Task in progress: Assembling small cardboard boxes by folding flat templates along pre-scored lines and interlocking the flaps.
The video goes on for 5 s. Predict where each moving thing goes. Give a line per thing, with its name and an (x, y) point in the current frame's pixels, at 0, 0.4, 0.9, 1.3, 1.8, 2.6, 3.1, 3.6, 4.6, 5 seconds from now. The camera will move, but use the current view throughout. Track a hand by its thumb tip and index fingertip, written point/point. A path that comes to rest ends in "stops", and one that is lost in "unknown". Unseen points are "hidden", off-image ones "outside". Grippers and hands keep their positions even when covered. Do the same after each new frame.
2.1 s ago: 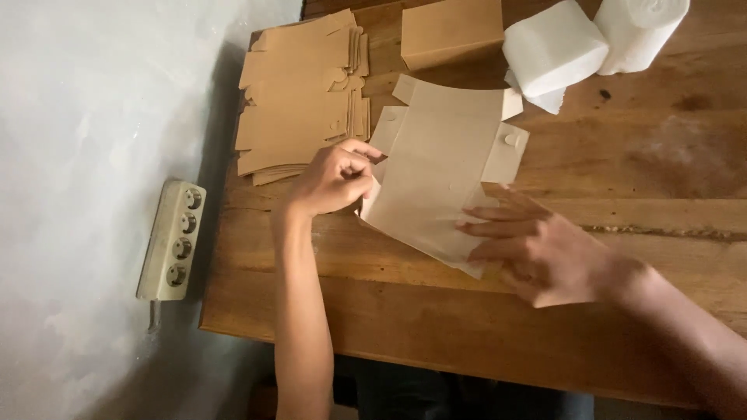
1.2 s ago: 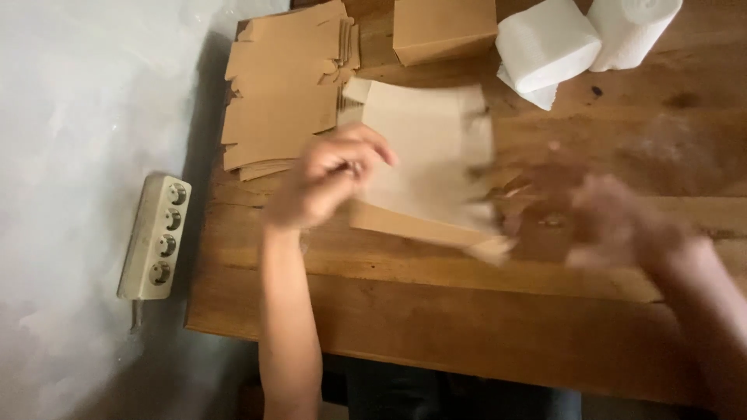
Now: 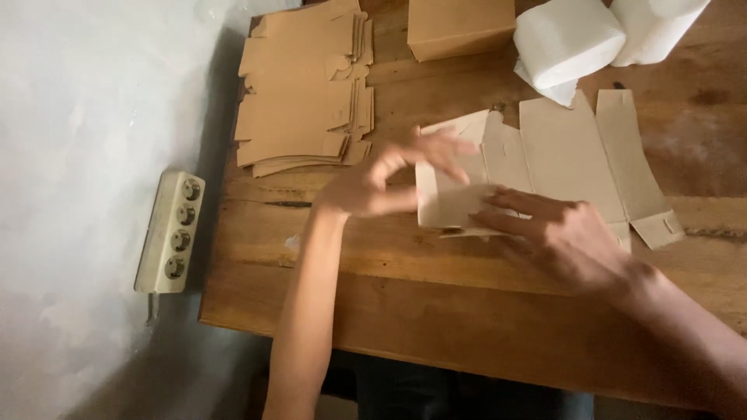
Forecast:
brown cardboard box template: (531, 169) (534, 157) (536, 155) (536, 154) (533, 153) (533, 155) (537, 154) (533, 151) (419, 166) (464, 137)
left hand: (433, 195)/(460, 184) (443, 204)/(448, 196) (465, 197)/(451, 192) (468, 207)/(477, 183) (471, 209)/(470, 190) (466, 208)/(470, 192) (470, 204)/(468, 191) (458, 185)/(458, 168) (400, 153)/(455, 175) (477, 200)/(440, 154)
right hand: (487, 240)/(474, 217) (504, 197)/(490, 184) (507, 185)/(502, 206) (500, 191)/(490, 202) (500, 191)/(507, 218) (493, 198)/(491, 204) (512, 183)/(491, 177) (524, 263)/(518, 263) (549, 222)/(520, 211) (565, 163)/(557, 191)

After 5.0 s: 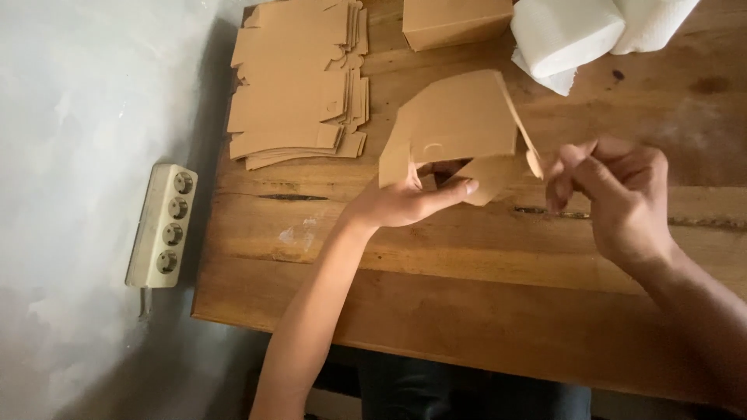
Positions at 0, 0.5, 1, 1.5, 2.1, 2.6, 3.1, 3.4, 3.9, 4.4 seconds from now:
brown cardboard box template: (458, 126) (461, 125) (476, 143) (475, 146) (470, 133) (502, 140) (500, 180) (485, 185) (480, 172) (482, 168)
left hand: (470, 189)/(434, 145) (490, 183)/(506, 169) (504, 180)/(508, 153) (508, 178)/(499, 151) (501, 174)/(512, 160) (494, 201)/(510, 152) (511, 226)/(515, 222) (483, 176)/(490, 175) (486, 163)/(487, 167) (488, 174)/(492, 170)
right hand: (561, 150)/(553, 179) (559, 161)/(553, 191) (548, 168)/(559, 173) (538, 173)/(557, 180) (501, 223)/(551, 125) (528, 199)/(566, 100) (576, 113)/(520, 128) (544, 171)/(551, 130) (516, 195)/(529, 187) (527, 178)/(544, 192)

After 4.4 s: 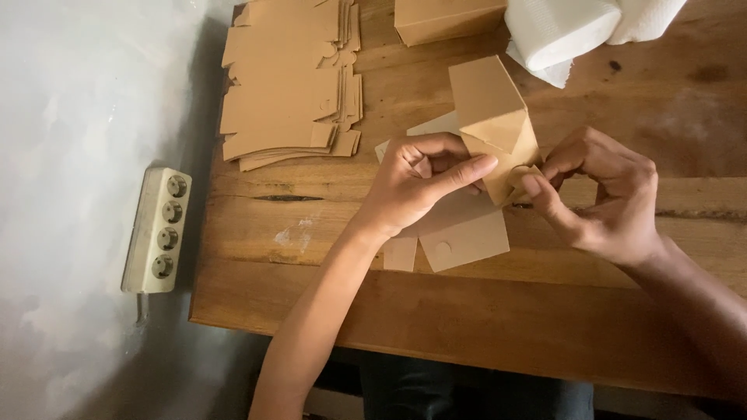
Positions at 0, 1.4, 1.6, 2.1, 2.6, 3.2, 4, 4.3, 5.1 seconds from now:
brown cardboard box template: (479, 163) (480, 170) (484, 210) (508, 203) (455, 139) (451, 122) (445, 136) (444, 141) (440, 143)
left hand: (485, 170)/(489, 165) (495, 220)/(499, 210) (494, 290)/(501, 282) (488, 300)/(478, 290) (388, 157)/(411, 149) (481, 168)/(490, 156) (501, 169)/(502, 159) (510, 174)/(510, 163) (508, 170)/(509, 160)
right hand: (525, 173)/(542, 186) (551, 133)/(525, 132) (577, 105)/(525, 121) (542, 170)/(534, 124) (543, 136)/(553, 121) (541, 153)/(533, 136) (533, 157)/(537, 149) (532, 157)/(531, 144) (525, 166)/(538, 146)

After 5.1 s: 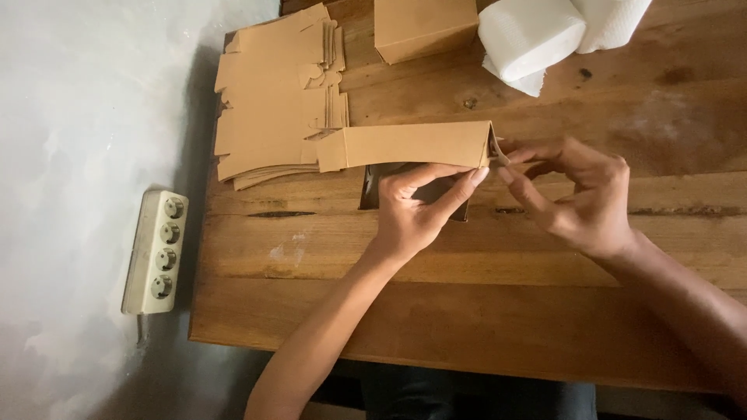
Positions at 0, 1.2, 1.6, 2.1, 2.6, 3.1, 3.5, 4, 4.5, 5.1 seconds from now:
brown cardboard box template: (418, 156) (431, 141) (476, 133) (526, 126) (534, 118) (553, 116) (550, 120) (552, 119) (553, 122) (559, 129)
left hand: (482, 180)/(482, 170) (486, 189)/(465, 193) (411, 138)/(391, 142) (428, 140)/(419, 125) (457, 171)/(447, 169) (476, 183)/(469, 173) (481, 183)/(477, 172) stops
right hand: (501, 174)/(511, 155) (488, 192)/(520, 145) (555, 138)/(573, 88) (611, 91)/(614, 44) (539, 165)/(532, 165) (523, 158)/(542, 150) (513, 167)/(516, 166) (511, 170)/(516, 166) (507, 170)/(512, 165) (501, 181)/(511, 177)

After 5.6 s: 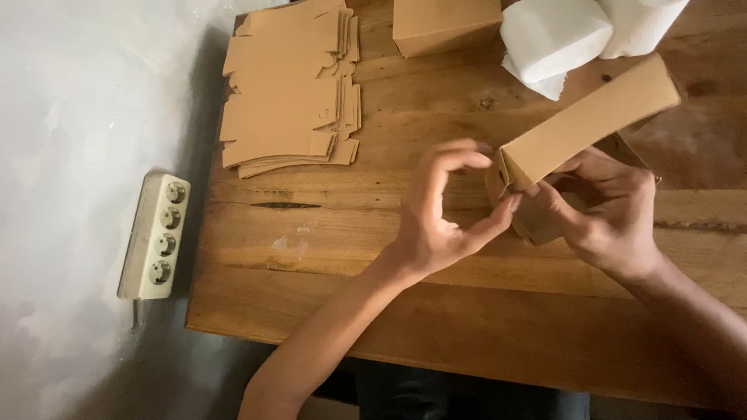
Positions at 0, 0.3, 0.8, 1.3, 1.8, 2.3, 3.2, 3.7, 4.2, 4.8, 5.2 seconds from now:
brown cardboard box template: (584, 140) (583, 153) (576, 164) (582, 174) (578, 174) (480, 151) (474, 163) (483, 156) (465, 174) (541, 102) (544, 100)
left hand: (511, 201)/(487, 163) (506, 196)/(506, 174) (509, 198)/(509, 174) (493, 198)/(513, 188) (495, 200)/(486, 164) (410, 126)/(408, 127) (409, 131)/(390, 120) (417, 126)/(408, 97) (405, 125)/(402, 91) (482, 193)/(402, 83) (496, 203)/(461, 110)
right hand: (531, 186)/(536, 178) (519, 193)/(521, 185) (513, 206)/(523, 217) (517, 206)/(511, 196) (507, 211)/(495, 194) (478, 234)/(469, 230) (488, 238)/(467, 228) (488, 236)/(470, 233) (515, 215)/(567, 111) (559, 135)/(617, 67) (563, 144)/(604, 75)

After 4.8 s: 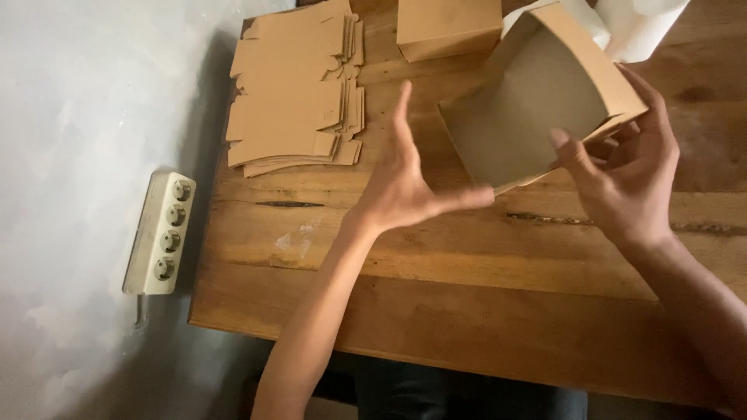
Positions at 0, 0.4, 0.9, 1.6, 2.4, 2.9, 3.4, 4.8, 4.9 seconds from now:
brown cardboard box template: (539, 105) (542, 103) (519, 117) (496, 137) (490, 143) (487, 135) (476, 109) outside outside
left hand: (481, 192)/(405, 86) (495, 203)/(462, 113) (491, 204)/(470, 115) (489, 201)/(467, 121) (477, 187)/(465, 103) (449, 144)/(444, 91) (359, 94)/(380, 85) (368, 105)/(393, 107) (369, 106)/(393, 106)
right hand: (556, 138)/(612, 72) (561, 146)/(600, 80) (536, 176)/(562, 91) (516, 196)/(528, 117) (503, 191)/(496, 134) (499, 188)/(482, 150) (492, 160)/(492, 99) (473, 22)/outside (471, 25)/outside

